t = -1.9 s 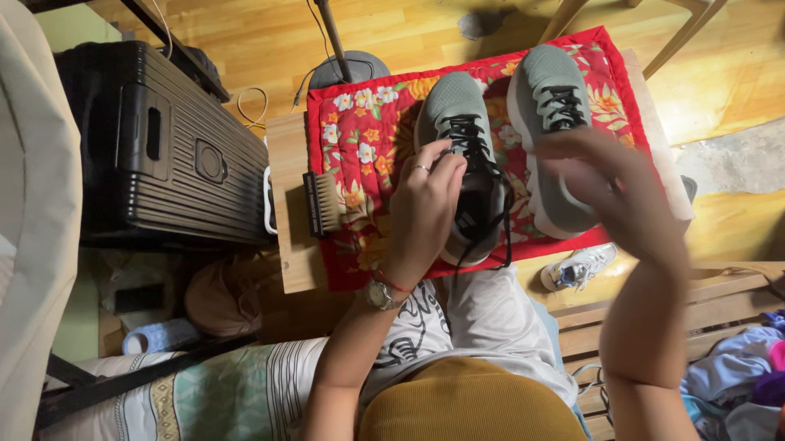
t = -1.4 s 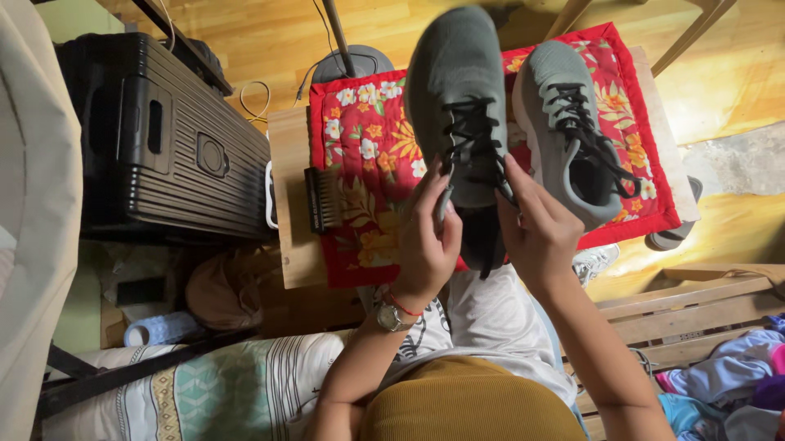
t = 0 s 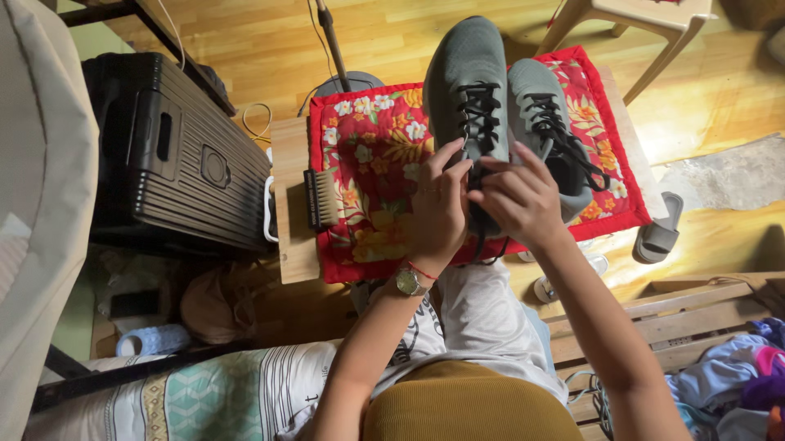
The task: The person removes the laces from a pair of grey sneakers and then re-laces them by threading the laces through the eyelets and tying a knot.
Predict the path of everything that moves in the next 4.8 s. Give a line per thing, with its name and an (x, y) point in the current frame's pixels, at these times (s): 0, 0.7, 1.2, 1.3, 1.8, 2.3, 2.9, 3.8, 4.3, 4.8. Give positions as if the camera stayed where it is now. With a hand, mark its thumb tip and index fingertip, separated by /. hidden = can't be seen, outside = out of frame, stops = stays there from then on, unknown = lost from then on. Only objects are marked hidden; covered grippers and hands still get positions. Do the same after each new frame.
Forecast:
grey sneaker: (471, 123) (477, 125) (463, 131) (467, 132) (464, 132) (470, 141) (470, 141) (470, 141) (470, 141) (469, 124)
black shoelace: (478, 120) (478, 120) (471, 125) (471, 124) (467, 119) (475, 121) (483, 124) (476, 103) stops
left hand: (464, 179)/(468, 161) (467, 175)/(468, 160) (448, 157)/(456, 139) (449, 149)/(455, 122) (447, 151)/(448, 115) (455, 139)/(460, 128) (474, 97)/(472, 95) (354, 87)/(358, 109) (464, 138)/(448, 109) (463, 155)/(447, 140)
right hand: (471, 192)/(489, 195) (479, 199)/(488, 202) (488, 160)/(482, 137) (486, 143)/(484, 136) (481, 153)/(490, 139) (505, 138)/(541, 127) (485, 102)/(493, 75) outside (527, 118)/(517, 110) (491, 158)/(508, 146)

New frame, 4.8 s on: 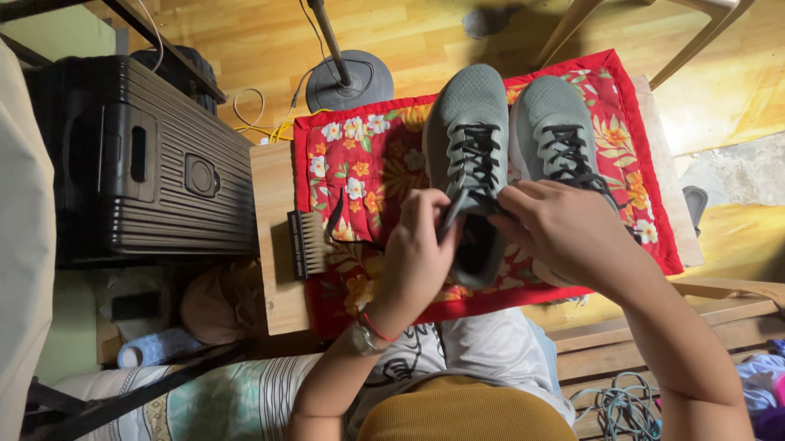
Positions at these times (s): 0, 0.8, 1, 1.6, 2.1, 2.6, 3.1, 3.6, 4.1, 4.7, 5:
grey sneaker: (470, 169) (478, 195) (471, 198) (471, 198) (475, 168) (470, 183) (468, 167) (453, 171) stops
black shoelace: (475, 159) (494, 175) (486, 176) (463, 183) (476, 145) (479, 158) (481, 162) (451, 146) (443, 144) stops
left hand: (461, 215)/(443, 199) (490, 203)/(488, 183) (452, 116)/(450, 111) (534, 94)/(574, 36) (468, 191)/(470, 181) (361, 120)/(358, 127) (502, 200)/(474, 181) (446, 194)/(430, 172) (446, 193)/(433, 175) (446, 192)/(433, 173) (453, 193)/(436, 174)
right hand: (492, 225)/(512, 210) (597, 148)/(588, 163) (760, 188)/(711, 209) (503, 231)/(492, 213) (500, 158)/(521, 159) outside (630, 129)/(633, 123) (480, 159)/(476, 156) (474, 144)/(468, 138) (458, 168)/(459, 162) (455, 173)/(463, 157)

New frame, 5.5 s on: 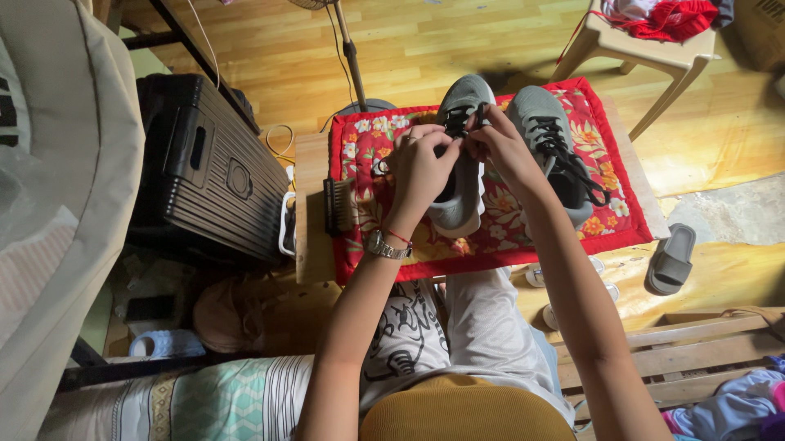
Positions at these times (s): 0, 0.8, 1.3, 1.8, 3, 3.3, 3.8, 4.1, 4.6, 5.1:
grey sneaker: (462, 156) (466, 157) (467, 155) (465, 157) (465, 169) (465, 169) (465, 169) (470, 161) (462, 139) (457, 145)
black shoelace: (457, 124) (464, 128) (462, 126) (463, 129) (475, 142) (454, 133) (474, 136) (481, 139) (473, 134) (464, 137)
left hand: (459, 144)/(448, 147) (462, 148)/(455, 144) (452, 156)/(451, 147) (456, 150)/(451, 145) (437, 133)/(435, 157) (440, 92)/(460, 102) (403, 74)/(418, 72) (475, 179)/(465, 158) (461, 188)/(465, 177) (461, 183)/(456, 165)
right hand: (475, 134)/(470, 126) (476, 149)/(482, 136) (475, 143)/(486, 121) (462, 160)/(479, 114) (624, 149)/(647, 110) (468, 160)/(466, 150) (533, 171)/(517, 189) (531, 123)/(514, 112) (479, 147)/(486, 146) (469, 150)/(476, 130)

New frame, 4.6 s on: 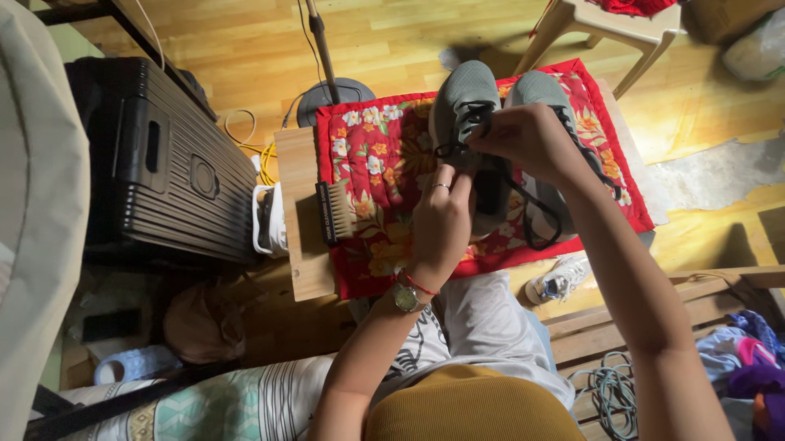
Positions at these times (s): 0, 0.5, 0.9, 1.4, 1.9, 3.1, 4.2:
grey sneaker: (471, 145) (468, 151) (475, 165) (477, 169) (483, 169) (485, 166) (474, 165)
black shoelace: (470, 132) (459, 135) (436, 135) (428, 141) (433, 147) (461, 143) (507, 179)
left hand: (461, 192)/(465, 179) (462, 186)/(457, 168) (461, 173)/(445, 167) (447, 183)/(459, 164) (459, 178)/(461, 166) (465, 178)/(457, 154) (467, 175)/(467, 161)
right hand: (477, 146)/(483, 144) (466, 149)/(472, 128) (462, 150)/(452, 131) (447, 152)/(448, 134) (441, 152)/(444, 145) (454, 121)/(458, 120) outside/(778, 182)

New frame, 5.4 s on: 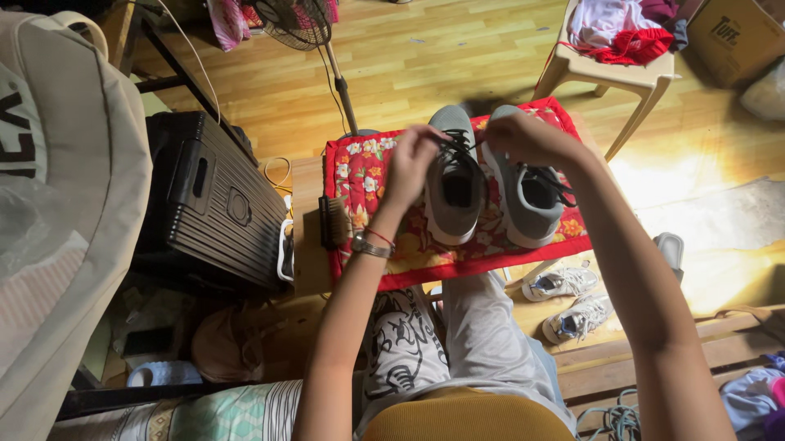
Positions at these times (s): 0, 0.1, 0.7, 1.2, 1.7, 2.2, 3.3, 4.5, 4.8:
black shoelace: (456, 148) (452, 146) (451, 150) (456, 142) (444, 137) (445, 140) (459, 145) stops
left hand: (430, 139)/(436, 136) (397, 122)/(407, 121) (344, 146)/(321, 131) (465, 172)/(454, 164) (440, 171)/(433, 161) (448, 172)/(437, 163) (460, 177)/(452, 172) (463, 176)/(459, 168) (442, 154)/(435, 152)
right hand: (491, 146)/(484, 143) (501, 104)/(510, 123) (675, 61)/(676, 79) (497, 131)/(498, 121) (456, 152)/(465, 149) (459, 172)/(454, 162) (473, 168)/(479, 166) (467, 175)/(501, 145) (467, 173)/(504, 153)

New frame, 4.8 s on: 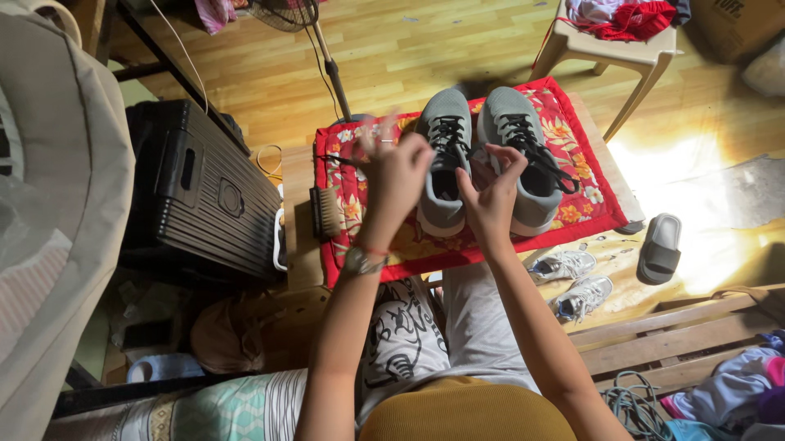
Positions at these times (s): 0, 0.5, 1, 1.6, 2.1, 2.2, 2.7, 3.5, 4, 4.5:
grey sneaker: (445, 162) (445, 163) (434, 177) (434, 177) (434, 177) (435, 180) (433, 159) (432, 159) (392, 175) (391, 178)
black shoelace: (446, 137) (446, 137) (442, 144) (440, 139) (448, 154) (444, 151) (438, 130) (421, 157) (396, 154) (426, 175)
left hand: (434, 146)/(427, 145) (443, 155)/(430, 109) (420, 151)/(413, 175) (409, 104)/(425, 90) (432, 127)/(440, 124) (440, 178)/(433, 159) (430, 196)/(434, 184) (434, 189)/(430, 175) (408, 181)/(402, 182) (399, 179)/(387, 174)
right hand: (460, 166)/(499, 144) (457, 166)/(456, 154) (532, 259)/(524, 220) (450, 167)/(450, 189) (480, 135)/(471, 140) (482, 131)/(481, 122) (447, 165)/(450, 143) (428, 167)/(429, 150) (413, 164)/(404, 135) (406, 160)/(397, 144)

